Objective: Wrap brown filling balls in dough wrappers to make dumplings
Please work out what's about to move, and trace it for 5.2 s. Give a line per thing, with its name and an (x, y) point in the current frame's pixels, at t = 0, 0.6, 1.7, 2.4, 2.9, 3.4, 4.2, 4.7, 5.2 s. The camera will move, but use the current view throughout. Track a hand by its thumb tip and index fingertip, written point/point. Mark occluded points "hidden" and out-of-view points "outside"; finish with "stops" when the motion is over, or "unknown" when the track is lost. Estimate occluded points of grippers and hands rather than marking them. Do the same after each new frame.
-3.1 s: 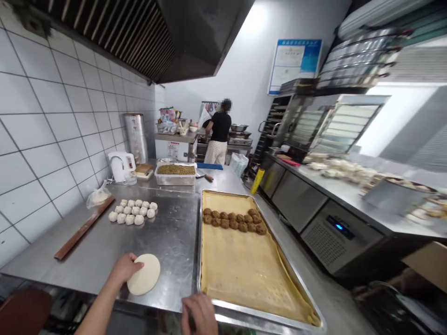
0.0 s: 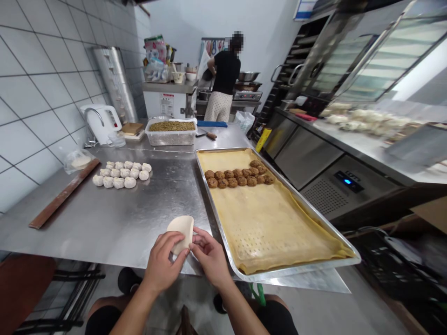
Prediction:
stack of round dough wrappers: (181, 234) (180, 234) (178, 238) (192, 207) stops
white dough wrapper: hidden hidden hidden (190, 265) (180, 270) (178, 264) (178, 261) (140, 242) (182, 266)
white dough wrapper: hidden hidden hidden hidden hidden hidden hidden (179, 225) (182, 208)
left hand: (185, 249)/(185, 238) (182, 247)/(185, 239) (164, 230)/(162, 227) (173, 289)/(188, 280) (163, 255)/(163, 241) (182, 269)/(185, 256) (166, 251)/(169, 243) (127, 241)/(130, 240) (179, 281)/(188, 266)
right hand: (190, 244)/(192, 228) (190, 246)/(191, 228) (185, 244)/(191, 235) (203, 259)/(190, 248) (204, 266)/(195, 252) (189, 266)/(189, 257) (193, 251)/(187, 244) (202, 215)/(198, 213) (197, 255)/(180, 252)

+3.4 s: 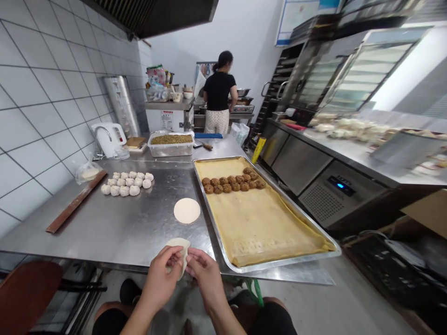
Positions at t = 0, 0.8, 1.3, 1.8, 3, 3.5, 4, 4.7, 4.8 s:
white dough wrapper: (178, 255) (178, 254) (145, 238) (181, 254) (188, 242) (188, 241) (188, 240) (180, 244) (180, 243)
white dough wrapper: hidden hidden (179, 228) (182, 212) stops
brown filling ball: (208, 189) (208, 189) (208, 189) (208, 189) (208, 189) (219, 190) (211, 198) (179, 249) (180, 249)
left hand: (181, 259)/(184, 249) (167, 245)/(170, 241) (135, 237)/(136, 238) (178, 265)/(186, 254) (188, 241)/(192, 227) (223, 187)/(219, 181) (221, 199)/(218, 189) (179, 246)/(181, 231) (179, 246)/(182, 233)
right hand: (187, 255)/(187, 251) (190, 243)/(186, 240) (198, 214)/(195, 214) (193, 244)/(179, 245) (197, 238)/(191, 228) unknown

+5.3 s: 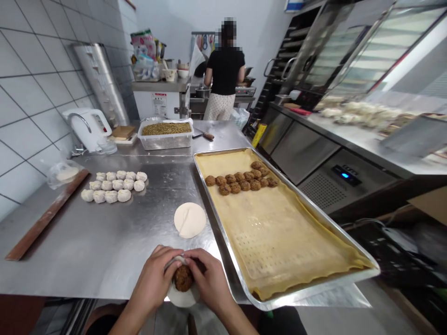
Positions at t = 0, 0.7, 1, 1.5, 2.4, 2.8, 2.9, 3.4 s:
white dough wrapper: (182, 286) (187, 289) (186, 290) (190, 290) stops
left hand: (179, 257)/(185, 253) (182, 270)/(186, 271) (182, 272)/(190, 270) (184, 272)/(191, 269) (185, 277)/(193, 272) stops
right hand: (189, 258)/(183, 257) (194, 263)/(189, 268) (195, 268)/(188, 268) (198, 267)/(194, 276) (198, 279)/(190, 271) (198, 285)/(191, 270) (200, 285)/(193, 271) (201, 278)/(193, 272)

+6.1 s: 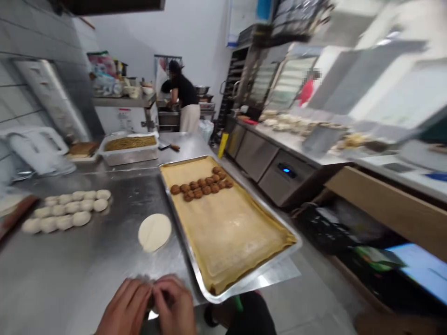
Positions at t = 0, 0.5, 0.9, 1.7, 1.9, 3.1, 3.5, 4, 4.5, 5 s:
white dough wrapper: (152, 302) (148, 302) (149, 303) (152, 303) (159, 313) outside outside outside outside outside
left hand: (144, 300)/(155, 291) (146, 299)/(155, 291) (146, 300)/(155, 292) (147, 299)/(156, 292) (150, 303)/(160, 302) outside outside outside outside outside
right hand: (155, 289)/(150, 295) (156, 300)/(146, 290) (157, 298)/(148, 291) (161, 294)/(154, 288) (169, 277)/(150, 286) (157, 309)/(147, 328) (157, 304)/(142, 330) (159, 300)/(142, 327) (157, 305)/(144, 322) (161, 293)/(152, 334)

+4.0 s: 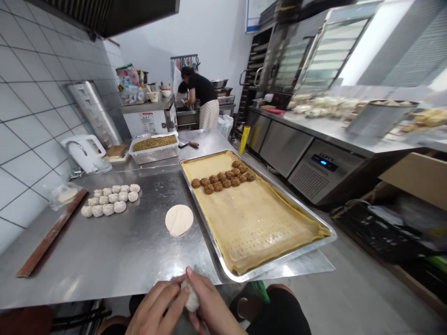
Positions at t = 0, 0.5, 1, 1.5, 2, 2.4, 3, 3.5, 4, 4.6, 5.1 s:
white dough wrapper: (191, 296) (191, 296) (191, 292) (185, 289) (133, 223) (133, 203) stops
white dough wrapper: (172, 221) (172, 221) (172, 221) (172, 221) (172, 221) (172, 219) (172, 251) (166, 293) (169, 270) stops
left hand: (177, 303)/(189, 293) (175, 298)/(185, 293) (179, 300)/(189, 290) (185, 301)/(178, 267) (133, 223)/(128, 216) (131, 204)/(128, 198) (163, 244)/(166, 239) (159, 276)/(172, 265) (152, 255)/(157, 250) (173, 273)/(175, 269) (169, 271)/(174, 272)
right hand: (189, 265)/(176, 285) (188, 268)/(178, 281) (190, 261)/(185, 292) (188, 257)/(171, 272) (178, 224)/(187, 213) (174, 220)/(176, 216) (174, 247)/(174, 248) (172, 278)/(162, 270) (176, 268)/(183, 248) (173, 270)/(175, 264) (169, 273)/(169, 268)

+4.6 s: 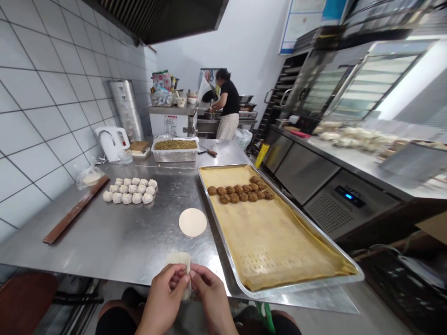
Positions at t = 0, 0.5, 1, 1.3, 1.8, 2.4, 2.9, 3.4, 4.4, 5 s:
white dough wrapper: (181, 270) (181, 271) (186, 276) (182, 279) (179, 271) (165, 254) (195, 277) (188, 268) (189, 257) (195, 267)
white dough wrapper: hidden hidden hidden hidden (191, 270) (195, 227) stops
brown filling ball: (212, 191) (212, 191) (212, 191) (212, 191) (212, 191) (212, 191) (212, 191) (212, 191) (218, 192) (215, 206)
left hand: (189, 272)/(189, 269) (186, 269)/(187, 272) (180, 269)/(183, 275) (176, 264)/(176, 259) (169, 260)/(170, 256) (169, 258)/(171, 247) (184, 269)/(178, 252) (180, 286)/(188, 273) (228, 196)/(225, 190) (224, 211)/(221, 199)
right hand: (190, 269)/(190, 264) (187, 271)/(184, 266) (197, 262)/(191, 259) (186, 264)/(183, 271) (194, 256)/(191, 254) (195, 248)/(184, 243) (206, 262)/(196, 252) (200, 251)/(197, 241) (194, 262)/(196, 257) (208, 261)/(202, 250)

